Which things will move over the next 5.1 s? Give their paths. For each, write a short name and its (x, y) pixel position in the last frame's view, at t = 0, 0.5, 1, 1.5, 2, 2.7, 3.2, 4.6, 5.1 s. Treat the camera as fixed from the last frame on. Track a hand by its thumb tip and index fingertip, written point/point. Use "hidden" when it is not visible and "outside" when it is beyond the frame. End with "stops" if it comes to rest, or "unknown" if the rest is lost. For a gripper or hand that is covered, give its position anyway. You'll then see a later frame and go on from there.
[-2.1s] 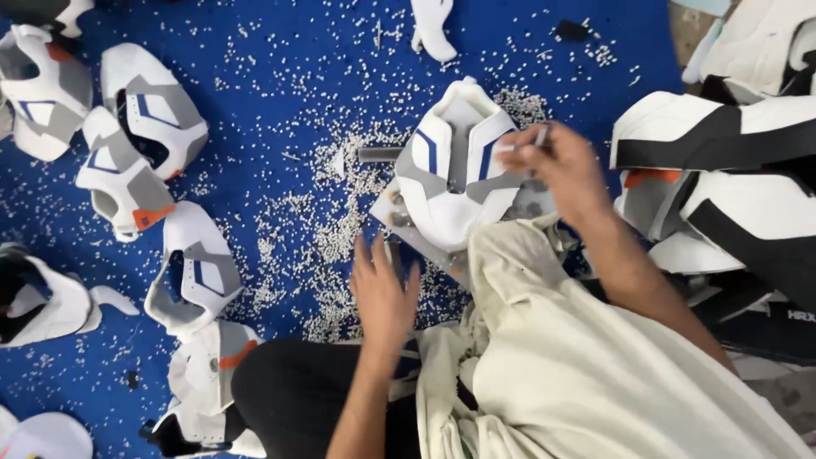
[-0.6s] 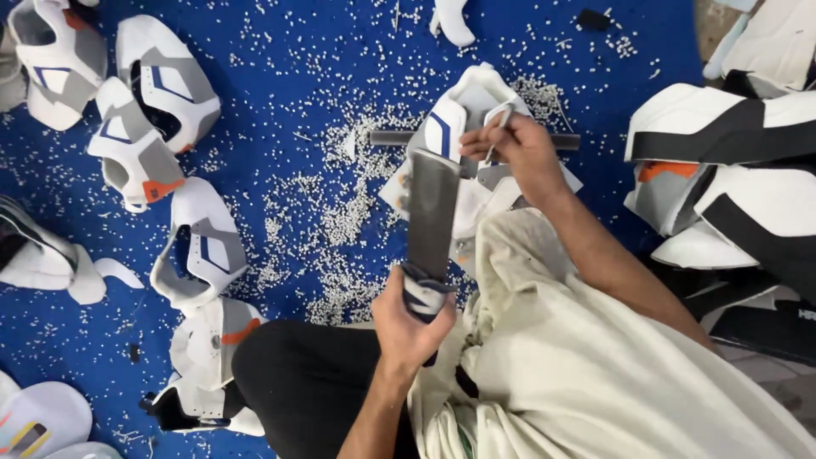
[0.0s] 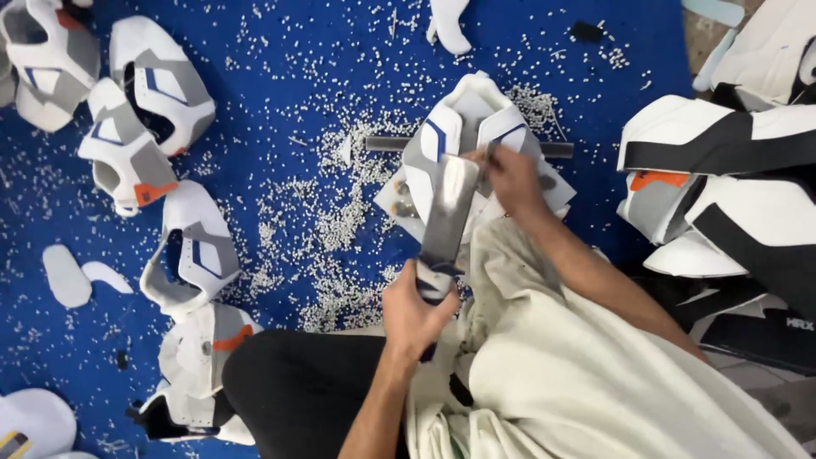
metal hole punch: (490, 156) (489, 141) (495, 122) (502, 108) (484, 120) (447, 143) (460, 129) (455, 120) (458, 101)
flat metal striking bar with wrapped handle: (444, 232) (445, 221) (434, 217) (440, 216) (430, 242) (311, 435) (395, 245) (380, 290) (382, 220)
left hand: (457, 283)/(432, 268) (455, 272)/(431, 262) (451, 268)/(429, 258) (454, 268)/(431, 260) (455, 243)/(433, 240) (430, 385)/(376, 358) (427, 294)/(400, 288) (430, 262)/(396, 256) (427, 276)/(398, 265)
right hand: (479, 160)/(471, 158) (478, 141)/(472, 144) (489, 118)/(480, 123) (500, 98)/(493, 108) (471, 119)/(470, 114) (441, 151)/(436, 150) (454, 126)/(447, 133) (448, 116)/(440, 122) (451, 97)/(443, 99)

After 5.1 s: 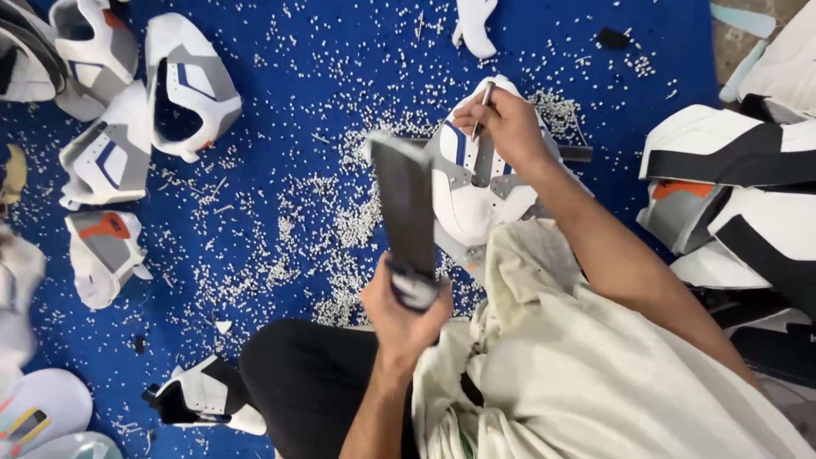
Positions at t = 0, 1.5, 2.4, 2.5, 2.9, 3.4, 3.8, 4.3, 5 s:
metal hole punch: (482, 110) (673, 87) (506, 186) (522, 182) hidden hidden hidden (498, 160) (487, 190)
flat metal striking bar with wrapped handle: (407, 223) (403, 310) (403, 310) (403, 310) (403, 310) (403, 310) (403, 310) (416, 294) (449, 265)
black and white shoe upper: (732, 149) (768, 146) (508, 243) (485, 239) (487, 164) (486, 162) (484, 156) (483, 166) (481, 165)
left hand: (446, 280)/(418, 267) (404, 268)/(376, 239) (521, 269)/(538, 230) (475, 254)/(494, 223) (448, 151)/(444, 129) (456, 235)/(470, 207) (480, 254)/(474, 221) (420, 337)/(389, 291) (465, 283)/(440, 265)
right hand: (475, 105)/(467, 108) (658, 93)/(657, 86) (494, 200)/(493, 180) (508, 195)/(484, 185) (522, 169)/(541, 152) (534, 232)/(505, 189) (520, 221)/(501, 201) (491, 163)/(489, 162) (483, 193)/(468, 175)

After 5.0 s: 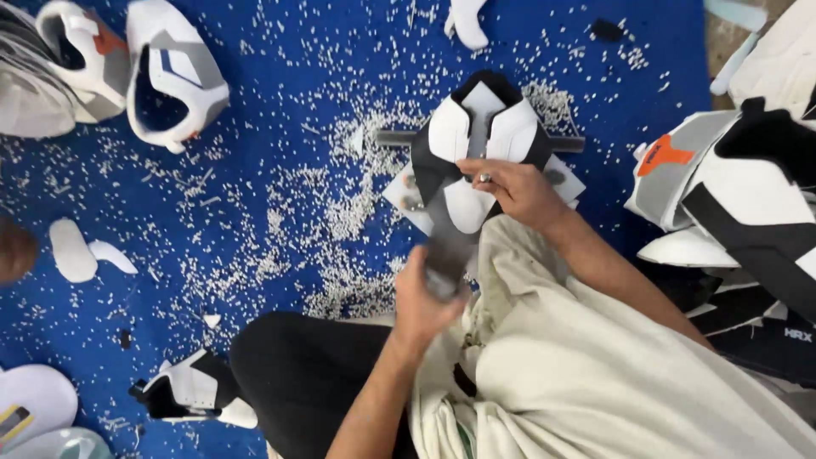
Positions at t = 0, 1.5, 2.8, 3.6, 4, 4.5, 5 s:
metal hole punch: (485, 179) (505, 118) hidden (581, 145) (597, 135) (614, 139) (567, 161)
flat metal striking bar with wrapped handle: (446, 255) (435, 217) (467, 182) (391, 314) stops
black and white shoe upper: (479, 153) (481, 148) (471, 149) (488, 148) (490, 140) (503, 140) (494, 150)
white square cutting board: (485, 190) (485, 190) (485, 190) (494, 201) (500, 182) (512, 178) (497, 183)
long dark metal strip: (481, 142) (481, 142) (481, 142) (490, 138) (495, 132) (501, 133) (492, 137)
left hand: (462, 273)/(437, 255) (464, 276)/(431, 254) (467, 245)/(436, 216) (429, 176)/(387, 139) (442, 170)/(414, 138) (446, 168)/(421, 142) (430, 209)/(392, 172)
right hand: (480, 182)/(465, 163) (500, 113)/(494, 117) (490, 113)/(485, 105) (559, 148)/(574, 132) (567, 143)/(578, 131) (587, 140)/(599, 133) (563, 154)/(553, 144)

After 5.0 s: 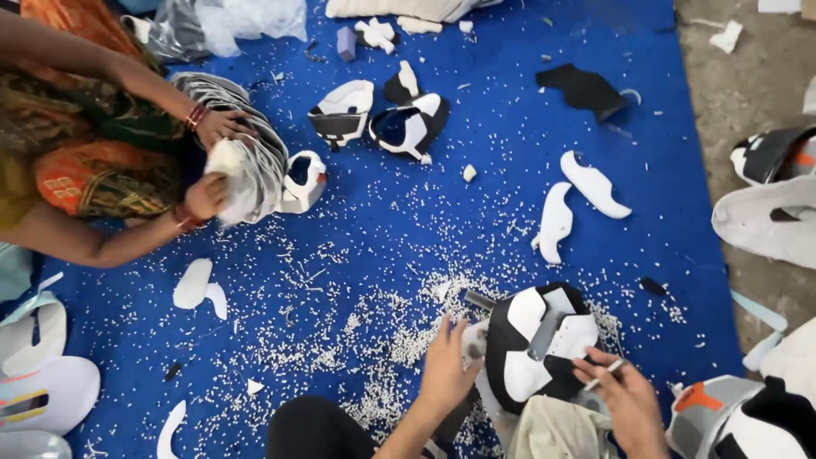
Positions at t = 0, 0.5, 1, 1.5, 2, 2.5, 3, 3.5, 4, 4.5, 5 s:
metal hole punch: (604, 375) (533, 400) (534, 400) (592, 362) (530, 330) (535, 322) (542, 316) (532, 324) (538, 310) (548, 298) (555, 286)
flat metal striking bar with wrapped handle: (446, 427) (444, 422) (438, 405) (465, 413) (475, 421) (481, 369) (482, 365) (487, 365) (495, 357) (484, 357) (494, 349)
left hand: (481, 365)/(462, 324) (428, 440)/(424, 417) outside/(415, 414) outside/(451, 429) outside/(478, 458) (474, 453)/(447, 393) (478, 425)/(458, 405) (483, 425)/(465, 398) (491, 417)/(470, 393) (487, 413)/(468, 392) (494, 403)/(474, 383)
right hand: (602, 367)/(594, 356) (527, 388)/(518, 393) (531, 389)/(520, 391) (586, 359)/(585, 356) (525, 329)/(523, 326) (525, 326)/(524, 325) (536, 312)/(531, 315) (527, 322)/(522, 317) (535, 312)/(528, 305) (541, 291)/(536, 294) (551, 279)/(545, 282)

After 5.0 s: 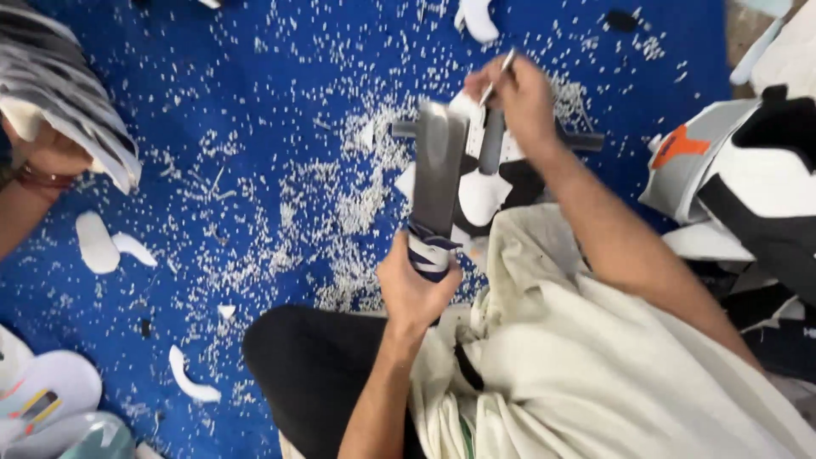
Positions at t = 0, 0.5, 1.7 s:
metal hole punch: (497, 77) (505, 92) hidden
flat metal striking bar with wrapped handle: (436, 198) (430, 219) (402, 299)
black and white shoe upper: (493, 150) (490, 155) (63, 32)
left hand: (455, 256)/(426, 244) (440, 279)/(412, 261) (366, 282)/(358, 273)
right hand: (489, 69)/(483, 77) (504, 77)/(493, 86) (519, 204)/(511, 189)

